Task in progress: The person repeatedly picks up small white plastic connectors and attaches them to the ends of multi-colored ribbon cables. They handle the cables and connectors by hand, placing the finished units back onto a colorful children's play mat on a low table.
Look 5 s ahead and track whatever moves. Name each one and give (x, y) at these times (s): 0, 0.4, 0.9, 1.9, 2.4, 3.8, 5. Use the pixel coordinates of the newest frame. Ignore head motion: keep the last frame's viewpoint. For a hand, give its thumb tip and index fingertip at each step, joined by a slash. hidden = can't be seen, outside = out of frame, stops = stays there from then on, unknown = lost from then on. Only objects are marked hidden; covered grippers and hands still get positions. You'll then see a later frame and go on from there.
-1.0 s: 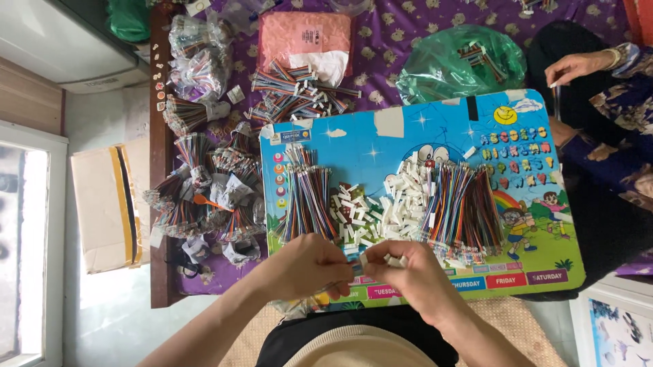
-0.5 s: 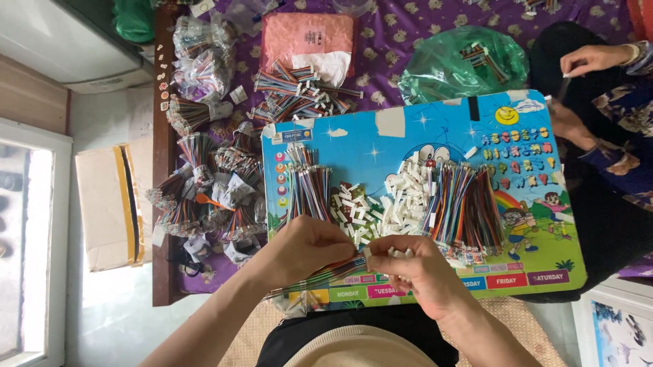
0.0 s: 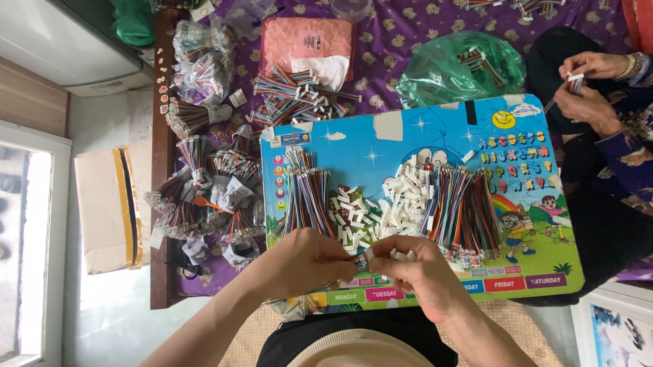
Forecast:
multi-colored ribbon cable: (329, 282) (336, 279) (335, 274) (343, 274) (339, 272) (321, 278) (321, 278)
handful of white plastic connectors: (403, 256) (395, 260) (392, 276) (397, 254) (398, 254) (399, 266) (386, 257)
small white plastic connector: (368, 255) (365, 261) (367, 257) (365, 255) (366, 253) (347, 274) hidden
left hand: (353, 264)/(350, 279) (355, 263)/(339, 284) (359, 258)/(349, 276) (350, 250)/(343, 264) (352, 262)/(349, 279) (340, 246)/(316, 225) (350, 260)/(367, 251)
right hand: (369, 267)/(367, 263) (363, 273)/(365, 268) (383, 242)/(378, 258) (363, 262)/(363, 259) (365, 262)/(365, 255) (379, 241)/(370, 245) (356, 263)/(355, 267)

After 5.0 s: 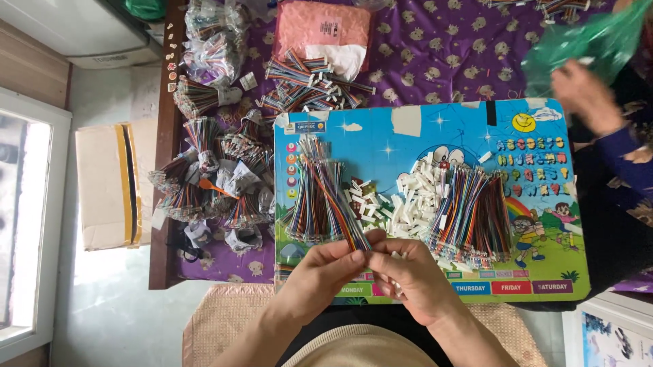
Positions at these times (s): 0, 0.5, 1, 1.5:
multi-colored ribbon cable: (339, 207) (341, 226) (353, 286) (350, 286)
handful of white plastic connectors: (398, 256) (397, 270) (422, 242) (418, 273)
left hand: (363, 257)/(379, 249) (341, 212)/(358, 218) (387, 246)/(383, 263) (380, 255)/(385, 262)
right hand: (367, 260)/(365, 264) (364, 281)/(369, 290) (387, 240)/(381, 245) (385, 235)/(380, 243)

